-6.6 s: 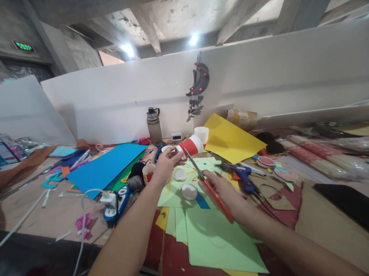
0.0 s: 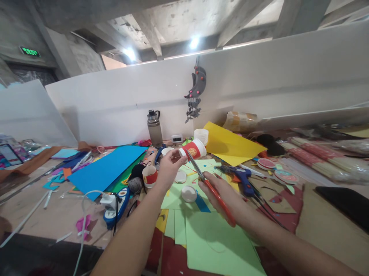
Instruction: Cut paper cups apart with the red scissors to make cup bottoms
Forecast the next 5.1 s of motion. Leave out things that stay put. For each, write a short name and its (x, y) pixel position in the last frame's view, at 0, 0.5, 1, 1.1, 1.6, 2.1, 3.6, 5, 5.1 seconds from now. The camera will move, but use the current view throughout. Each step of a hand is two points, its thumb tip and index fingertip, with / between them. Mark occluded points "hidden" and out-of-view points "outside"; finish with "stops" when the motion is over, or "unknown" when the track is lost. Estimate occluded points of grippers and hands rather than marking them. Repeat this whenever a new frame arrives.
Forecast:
red and white paper cup: (194, 150) (194, 151) (194, 148) (194, 148) (194, 148) (194, 148) (193, 148) (191, 166) (191, 166)

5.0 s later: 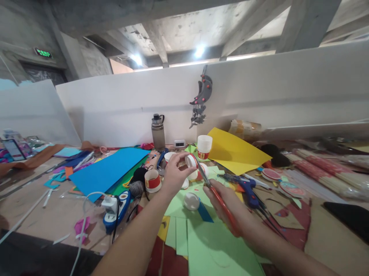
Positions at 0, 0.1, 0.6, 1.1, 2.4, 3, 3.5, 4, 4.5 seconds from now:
red scissors: (213, 191) (213, 186) (211, 184) (212, 195) (212, 195) (212, 181) (211, 172) (208, 176) (204, 181)
red and white paper cup: (199, 172) (199, 172) (199, 172) (184, 173) hidden hidden hidden hidden hidden
white paper cup bottom with red edge: (191, 161) (188, 160) (173, 156) (168, 156) (173, 159) (179, 156) (179, 156) (181, 155) (186, 158)
left hand: (196, 167)/(190, 154) (192, 164)/(187, 152) (167, 152)/(171, 153) (160, 149)/(168, 149) (167, 152)/(176, 150) (174, 156)/(174, 145) (174, 156)/(176, 149) (183, 161)/(174, 149) (192, 167)/(180, 151)
right hand: (206, 184)/(205, 191) (205, 182)/(206, 188) (213, 187)/(214, 182) (194, 169)/(192, 165) outside unknown

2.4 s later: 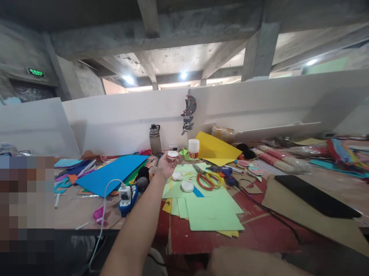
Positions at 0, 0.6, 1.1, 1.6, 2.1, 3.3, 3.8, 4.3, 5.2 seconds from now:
red scissors: (205, 177) (203, 169) (202, 164) (199, 165) (196, 168) stops
white paper cup bottom with red edge: (172, 155) (177, 151) (177, 152) (179, 150) (182, 151) (183, 151) (180, 150) (183, 151) (174, 152)
left hand: (168, 149)/(174, 148) (174, 151)/(172, 144) (173, 152)/(174, 147) (180, 154)/(173, 146) (187, 156)/(178, 147) (187, 157)/(179, 148) (182, 154)/(178, 146) (184, 155)/(180, 147) (175, 152)/(174, 151)

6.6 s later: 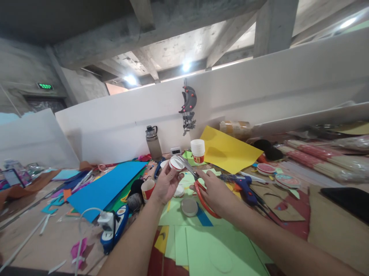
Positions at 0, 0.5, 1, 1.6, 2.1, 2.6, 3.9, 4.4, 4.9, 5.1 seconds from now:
red scissors: (197, 182) (198, 183) (198, 183) (198, 182) (199, 182) (199, 182) (198, 182) (198, 183) (204, 179) (204, 180)
left hand: (176, 167)/(175, 157) (177, 169)/(175, 158) (175, 168)/(174, 158) (171, 165)/(172, 157) (174, 167)/(178, 161) (167, 163)/(172, 156) (166, 162)/(175, 161) (164, 161)/(171, 163) (170, 163)/(175, 158) (173, 166)/(172, 156)
right hand: (196, 183)/(193, 169) (193, 182)/(193, 169) (193, 183)/(193, 169) (195, 182)/(194, 170) (194, 182)/(195, 170) (194, 182)/(195, 170) (196, 182)/(195, 169) (195, 184)/(194, 170) (196, 175)/(197, 169) (196, 177)/(197, 174)

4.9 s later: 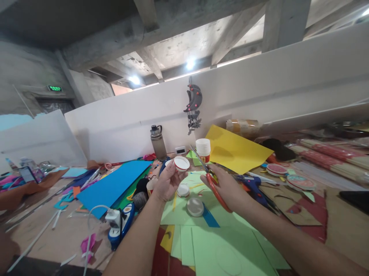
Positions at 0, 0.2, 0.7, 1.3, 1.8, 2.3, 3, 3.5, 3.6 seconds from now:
red scissors: (210, 179) (210, 179) (205, 182) stops
left hand: (175, 162)/(180, 157) (179, 165)/(177, 155) (179, 164)/(174, 156) (188, 170)/(176, 158) (188, 170)/(178, 158) (185, 169)/(178, 156) (188, 171)/(182, 157) (185, 170)/(181, 158) (183, 169)/(181, 158)
right hand: (202, 175)/(203, 169) (202, 176)/(203, 173) (200, 180)/(200, 170) stops

